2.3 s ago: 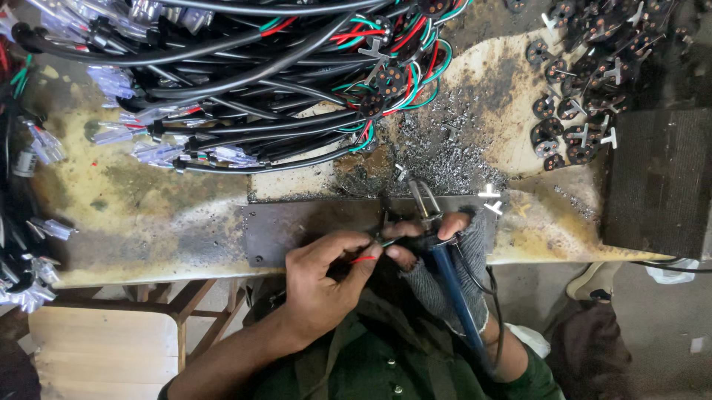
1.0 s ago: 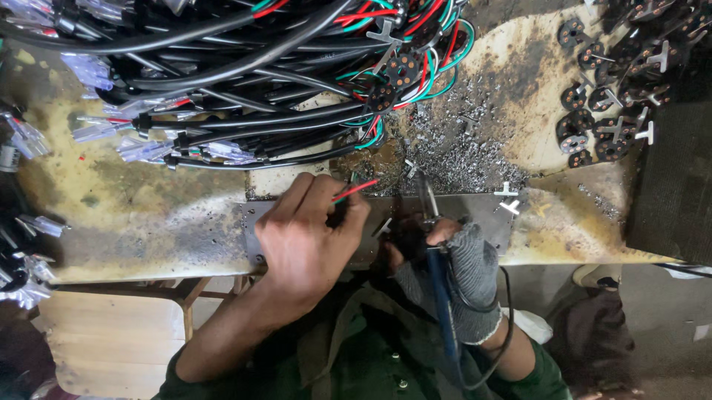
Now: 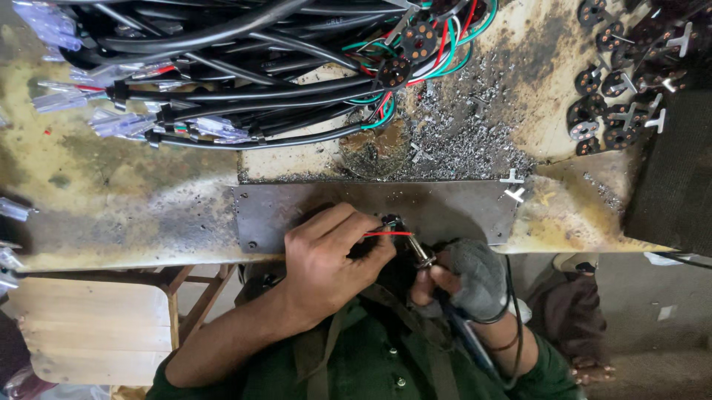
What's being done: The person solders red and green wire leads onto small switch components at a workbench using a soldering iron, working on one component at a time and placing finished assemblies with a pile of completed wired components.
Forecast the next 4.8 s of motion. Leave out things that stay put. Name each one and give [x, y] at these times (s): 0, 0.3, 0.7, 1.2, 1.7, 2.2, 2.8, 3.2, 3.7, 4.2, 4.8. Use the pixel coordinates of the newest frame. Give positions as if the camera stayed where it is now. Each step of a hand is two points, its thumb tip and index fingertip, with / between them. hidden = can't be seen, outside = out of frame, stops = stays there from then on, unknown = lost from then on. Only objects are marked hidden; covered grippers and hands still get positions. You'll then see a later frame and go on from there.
blue-handled soldering iron: [447, 302] [450, 302] [469, 302] [470, 300] [486, 289] [437, 284] [437, 295] [443, 265] [455, 265] [455, 253] [440, 258]
black cable with red and green leads: [373, 234] [374, 235] [373, 235] [372, 233] [370, 233] [379, 233] [378, 231] [371, 230] [390, 229] [388, 226] [328, 182]
left hand: [386, 235]/[376, 228] [386, 234]/[375, 231] [390, 238]/[376, 231] [387, 235]/[371, 231] [386, 233]/[370, 231] [390, 234]/[373, 229] [388, 230]/[372, 228] [383, 233]/[368, 225] [388, 236]/[382, 226] [382, 235]/[378, 224] [344, 171]/[338, 179]
right hand: [428, 273]/[433, 276] [428, 276]/[434, 276] [449, 262]/[440, 268] [451, 263]/[444, 270] [457, 258]/[470, 252] [410, 278]/[414, 265] [428, 278]/[418, 269] [402, 239]/[420, 236] [405, 233]/[398, 232] [398, 224]/[444, 215] [382, 237]/[383, 219]

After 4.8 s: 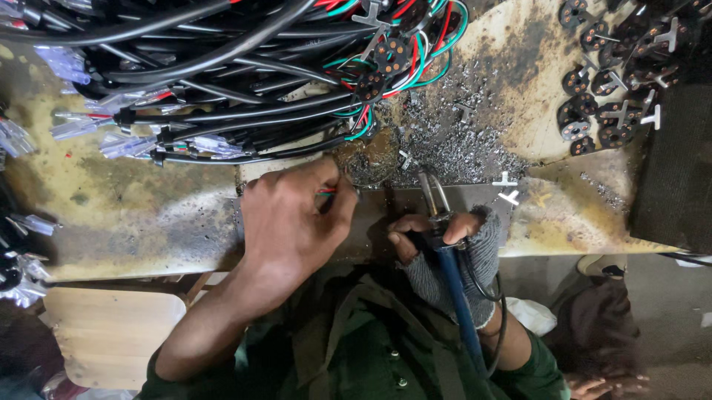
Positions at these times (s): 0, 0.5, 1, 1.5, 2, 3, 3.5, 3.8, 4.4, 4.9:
blue-handled soldering iron: [448, 263] [424, 268] [429, 271] [466, 307] [451, 324] [463, 325] [474, 328] [477, 329] [598, 199] [508, 256]
black cable with red and green leads: [328, 191] [375, 228] [365, 227] [361, 242] [363, 244] [369, 245] [371, 246] [371, 248] [368, 246] [358, 242]
left hand: [343, 180]/[337, 188] [375, 236]/[369, 235] [358, 241]/[355, 235] [376, 240]/[361, 243] [380, 236]/[364, 242] [379, 244]/[367, 240] [382, 246]/[365, 246] [381, 247]/[364, 247] [380, 241]/[370, 243] [375, 235]/[355, 219]
right hand: [390, 243]/[389, 226] [423, 241]/[392, 245] [421, 240]/[412, 237] [434, 271]/[449, 259] [428, 285]/[437, 287] [434, 286]/[444, 296] [441, 289]/[452, 295] [442, 294]/[449, 299] [593, 162]/[636, 145] [489, 222]/[497, 223]

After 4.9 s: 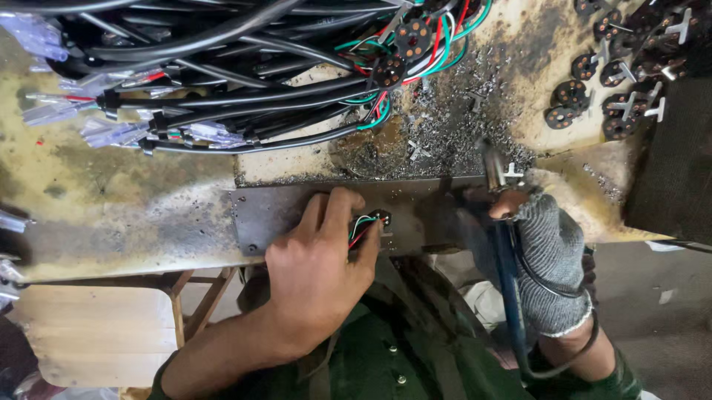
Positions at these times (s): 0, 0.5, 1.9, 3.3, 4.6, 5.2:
blue-handled soldering iron: [503, 244] [603, 196] [427, 256] [477, 240] [450, 255] [457, 248]
black cable with red and green leads: [357, 232] [353, 233] [347, 231] [154, 299] [179, 48] [179, 48]
round black switch component: [382, 220] [382, 219] [380, 218] [341, 213] [397, 0] [397, 0]
round black switch component: hidden hidden hidden [422, 221] [383, 214] [383, 214]
left hand: [374, 225]/[355, 209] [376, 224]/[368, 216] [369, 227]/[363, 214] [365, 226]/[324, 139] [65, 275]/[13, 269] [375, 254]/[371, 241]
right hand: [485, 211]/[492, 212] [555, 168]/[625, 155] [425, 226]/[420, 199] [425, 223]/[476, 204] [409, 231]/[442, 218] [400, 229]/[446, 213]

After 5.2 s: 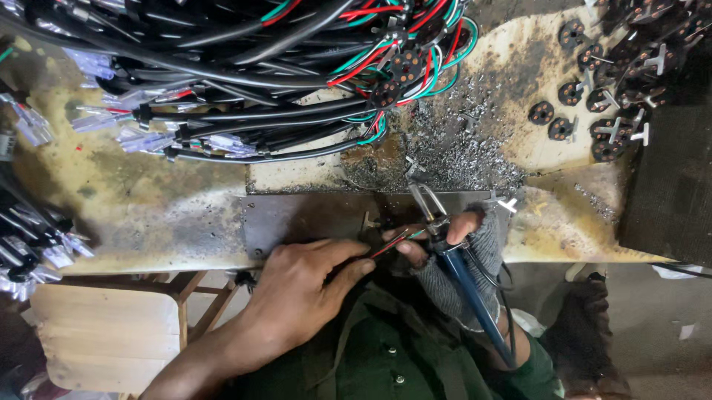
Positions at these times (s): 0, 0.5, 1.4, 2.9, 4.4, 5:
blue-handled soldering iron: [456, 264] [458, 262] [458, 264] [450, 313] [496, 308] [491, 305]
black cable with red and green leads: [378, 251] [375, 242] [342, 200] [373, 242] stops
left hand: [375, 266]/[371, 254] [384, 245]/[375, 239] [352, 199]/[348, 194] [384, 241]/[372, 239] [390, 238]/[372, 241] [391, 239]/[373, 242]
right hand: [401, 244]/[446, 230] [404, 236]/[449, 224] [421, 235]/[457, 225] [432, 273]/[443, 276] [454, 273]/[461, 263] [455, 272]/[469, 263]

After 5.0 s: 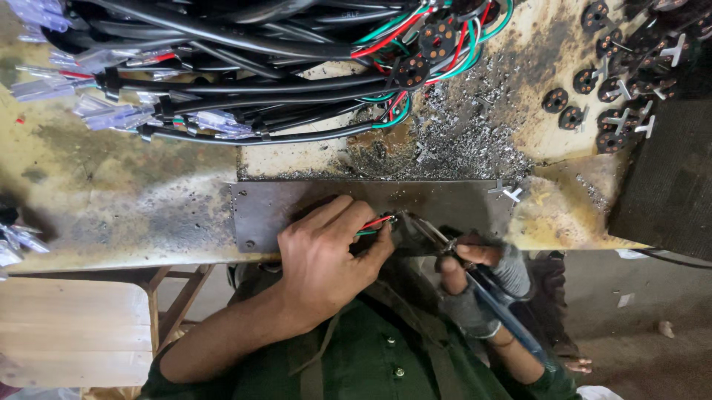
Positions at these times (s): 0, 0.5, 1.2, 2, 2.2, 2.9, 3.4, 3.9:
blue-handled soldering iron: [478, 289] [435, 283] [459, 281] [447, 250] [451, 248] [447, 245] [436, 255] [408, 256]
black cable with red and green leads: [369, 227] [370, 225] [372, 225] [389, 221] [389, 221] [380, 218] [330, 186] [365, 215]
left hand: [386, 226]/[368, 229] [388, 225]/[370, 226] [386, 225]/[370, 224] [377, 228]/[378, 210] [373, 228]/[377, 208] [372, 223]/[365, 215] [344, 175]/[331, 183] [361, 220]/[358, 220]
right hand: [444, 256]/[458, 247] [405, 261]/[423, 254] [413, 252]/[427, 244] [396, 226]/[444, 218] [394, 229]/[442, 219] [387, 219]/[432, 206] [380, 234]/[426, 219] [391, 244]/[404, 229]

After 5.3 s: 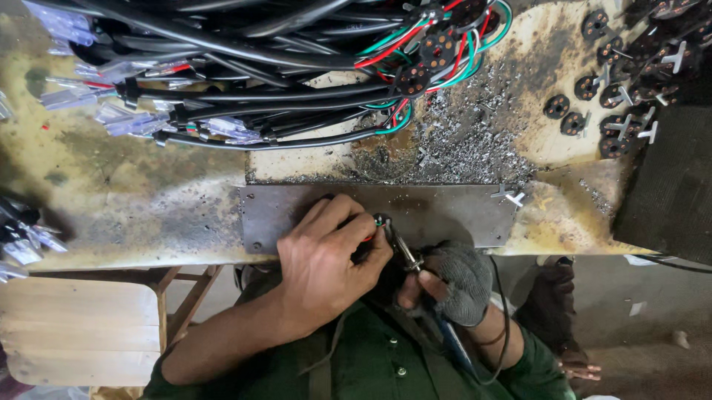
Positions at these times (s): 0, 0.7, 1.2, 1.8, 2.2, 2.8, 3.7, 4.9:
blue-handled soldering iron: [436, 311] [458, 308] [464, 313] [470, 309] [452, 312] [477, 308] [613, 133] [501, 243]
right hand: [420, 270]/[430, 264] [433, 270]/[439, 269] [437, 271]/[440, 267] [439, 274]/[448, 270] [436, 273]/[446, 270] [440, 271]/[450, 271] [595, 92]/[644, 71] [458, 219]/[501, 216]

